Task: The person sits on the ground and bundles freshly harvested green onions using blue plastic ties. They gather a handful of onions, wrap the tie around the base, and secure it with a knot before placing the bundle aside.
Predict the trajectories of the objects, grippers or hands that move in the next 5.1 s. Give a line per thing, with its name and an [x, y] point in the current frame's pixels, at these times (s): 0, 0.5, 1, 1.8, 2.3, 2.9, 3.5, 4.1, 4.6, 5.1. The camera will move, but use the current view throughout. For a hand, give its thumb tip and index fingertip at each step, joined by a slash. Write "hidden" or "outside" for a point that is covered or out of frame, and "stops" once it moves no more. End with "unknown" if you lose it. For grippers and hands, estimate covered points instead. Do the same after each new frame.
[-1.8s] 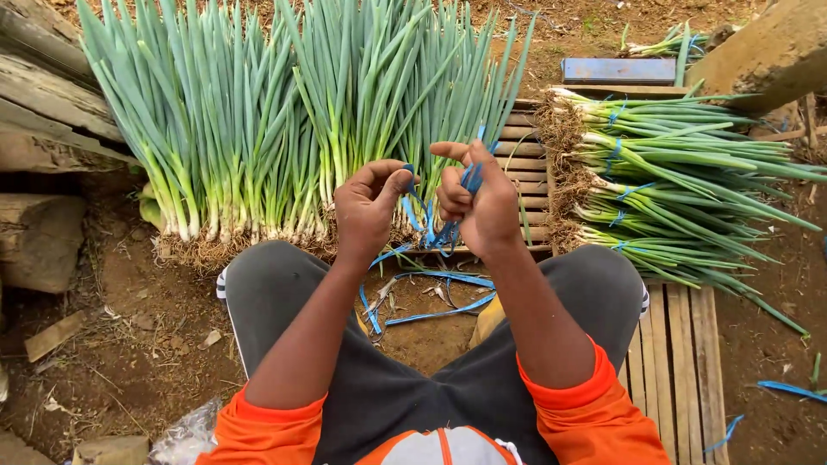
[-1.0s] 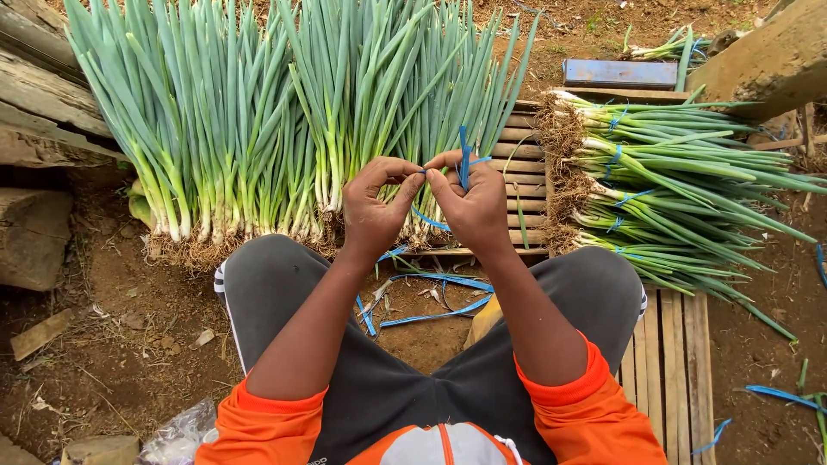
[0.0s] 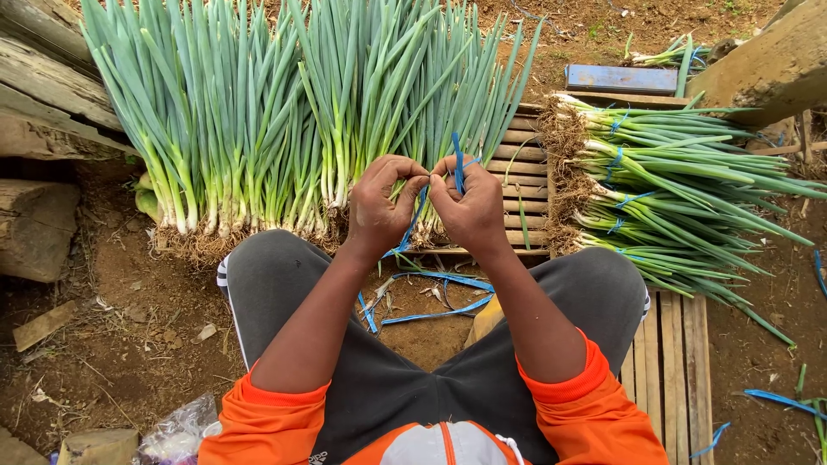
bunch of blue plastic ties: [456, 174] [474, 178] [534, 168] [641, 205] [541, 195] [476, 204] [472, 204] [438, 215] [419, 217] [459, 228]
left hand: [423, 174]/[422, 176] [403, 161]/[412, 164] [276, 137]/[286, 142] [68, 196]/[92, 194] [307, 177]/[310, 159] [433, 208]/[432, 196] [430, 205]/[430, 206] [404, 190]/[411, 192] [369, 173]/[376, 164] [461, 245]/[452, 242]
right hand: [437, 181]/[433, 179] [456, 159]/[452, 161] [544, 134]/[536, 137] [731, 178]/[719, 166] [532, 168]/[534, 170] [452, 196]/[444, 200] [439, 200]/[438, 195] [420, 236]/[411, 200] [405, 224]/[391, 237] [479, 179]/[463, 202]

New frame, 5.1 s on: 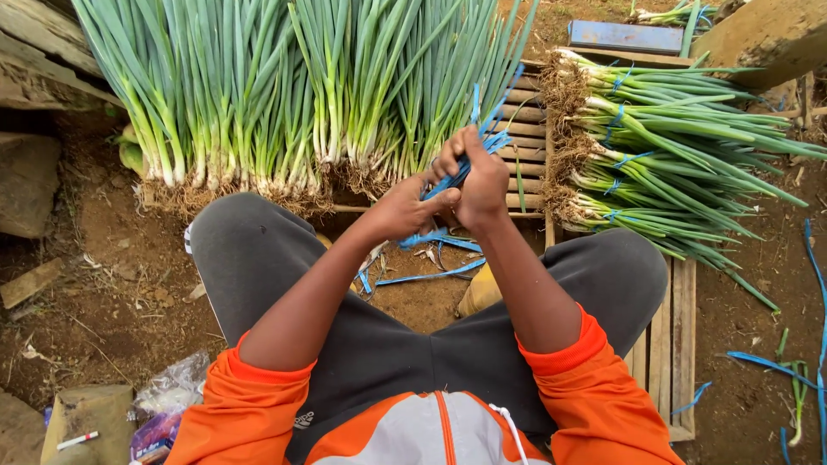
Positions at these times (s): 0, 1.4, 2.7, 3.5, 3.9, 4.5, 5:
bunch of blue plastic ties: [455, 178] [398, 223] [370, 205] [294, 144] [358, 146] [399, 162] [422, 165]
left hand: [456, 195]/[447, 195] [386, 223]/[386, 240] [430, 249]/[439, 199] [256, 159]/[256, 179] [323, 159]/[321, 175] [377, 169]/[377, 176] [408, 175]/[411, 175]
right hand: [476, 127]/[459, 150] [544, 155]/[565, 138] [422, 214]/[420, 227] [535, 161]/[532, 154] [463, 227]/[470, 228] [442, 187]/[441, 173] [456, 165]/[453, 169]

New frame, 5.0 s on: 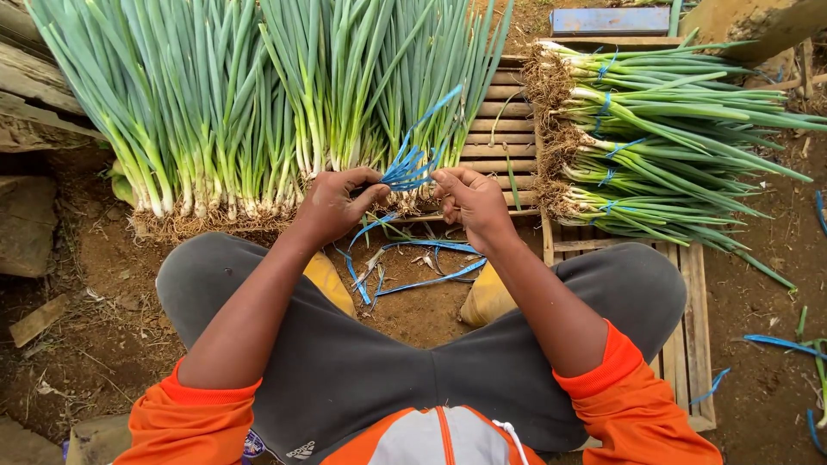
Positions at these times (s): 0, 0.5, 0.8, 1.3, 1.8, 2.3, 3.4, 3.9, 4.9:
bunch of blue plastic ties: [401, 174] [409, 179] [417, 179] [394, 200] [396, 235] [403, 246] [413, 249] [414, 259] [414, 259]
single blue plastic tie: hidden hidden hidden [532, 137] [572, 128] [447, 191] [456, 171] [481, 147] [535, 146]
left hand: [387, 187]/[390, 186] [396, 194]/[396, 191] [401, 199]/[402, 198] [389, 205]/[393, 206] [397, 244]/[385, 252] [384, 259]/[375, 246] [403, 239]/[403, 240] [402, 274]/[393, 255] [411, 193]/[420, 209]
right hand: [437, 171]/[435, 175] [425, 184]/[424, 187] [440, 183]/[450, 172] [512, 141]/[515, 141] [576, 126]/[578, 124] [445, 185]/[443, 182] [453, 179]/[451, 173] [473, 158]/[473, 154] [580, 117]/[580, 122]

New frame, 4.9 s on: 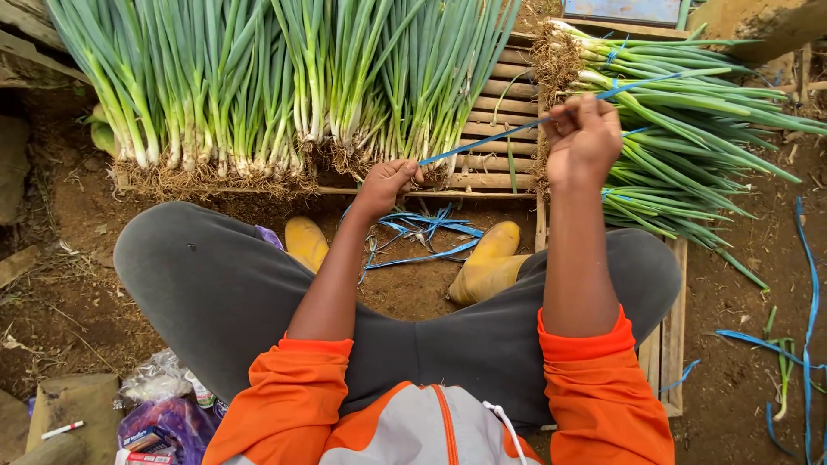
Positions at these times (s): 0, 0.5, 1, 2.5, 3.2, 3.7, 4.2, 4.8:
single blue plastic tie: [543, 121] [554, 96] [440, 144] [415, 144] [483, 147] [570, 38] [541, 24] outside
bunch of green onions: hidden hidden hidden hidden hidden hidden [344, 46] [327, 46]
left hand: [413, 162]/[421, 178] [457, 184]/[462, 201] [416, 146]/[428, 150] [410, 139]/[407, 144] [465, 209]/[460, 212] [445, 255]/[436, 253] [371, 134]/[341, 101] [356, 122]/[324, 103]
right hand: [590, 95]/[590, 100] [529, 94]/[536, 107] [444, 141]/[447, 148] [425, 160]/[406, 168] [489, 121]/[478, 127] [562, 53]/[548, 66] [543, 69]/[530, 78] [533, 40]/[523, 48]

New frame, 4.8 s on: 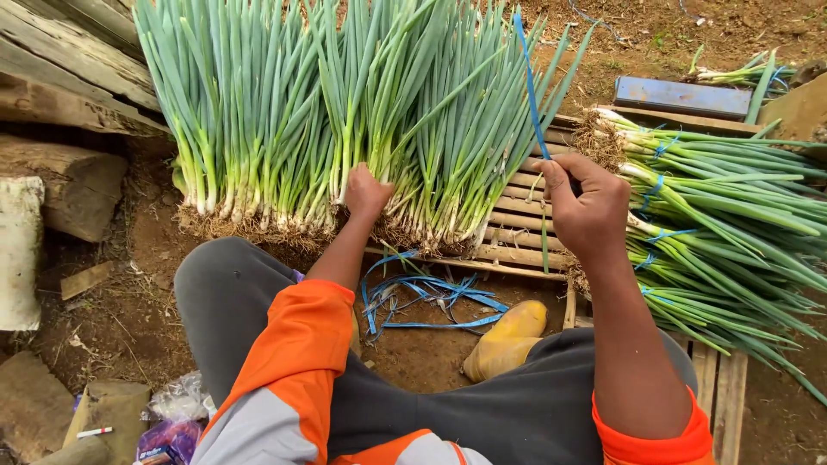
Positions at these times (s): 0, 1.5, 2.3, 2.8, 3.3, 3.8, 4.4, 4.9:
single blue plastic tie: [535, 116] [537, 139] [510, 174] [467, 204] [469, 210] [455, 222] [486, 188] [547, 175]
bunch of green onions: [372, 123] [365, 127] [379, 145] [423, 186] [422, 197] [420, 197] [456, 191] [505, 199]
small handful of green onions: hidden hidden hidden hidden hidden hidden [333, 198] [262, 190]
left hand: [391, 189]/[365, 170] [386, 168]/[356, 168] [398, 188]/[368, 182] [429, 255]/[399, 247] [404, 235]/[409, 249] [420, 236]/[413, 230] [372, 216]/[372, 218] [311, 205]/[308, 206]
right hand: [547, 159]/[536, 165] [548, 177]/[541, 180] [496, 211]/[484, 206] [440, 227]/[451, 205] [441, 238]/[455, 209] [410, 254]/[440, 225] [447, 247]/[454, 239] [496, 260]/[487, 233]

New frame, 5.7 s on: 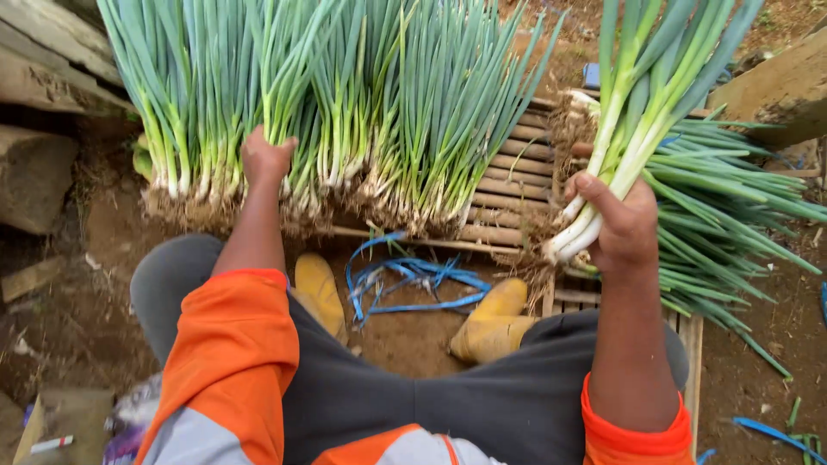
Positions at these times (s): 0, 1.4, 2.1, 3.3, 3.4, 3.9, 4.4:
single blue plastic tie: hidden [645, 116] [658, 138] [484, 105] [470, 108] [420, 182] [383, 194]
bunch of green onions: [633, 129] [595, 129] [615, 148] [462, 124] [451, 132] [360, 124] [272, 143]
small handful of green onions: [278, 97] [285, 126] [285, 126] hidden hidden hidden hidden
left hand: [300, 143]/[267, 133] [410, 200]/[402, 197] [366, 157]/[371, 164] [482, 176]/[479, 177] [471, 174]/[469, 181] [394, 129]/[394, 139] [309, 132]/[318, 122]
right hand: [576, 178]/[582, 155] [548, 159]/[554, 139] [565, 168]/[572, 150] [456, 209]/[474, 182] [453, 213]/[469, 180] [460, 179]/[460, 158] [475, 189]/[446, 181]

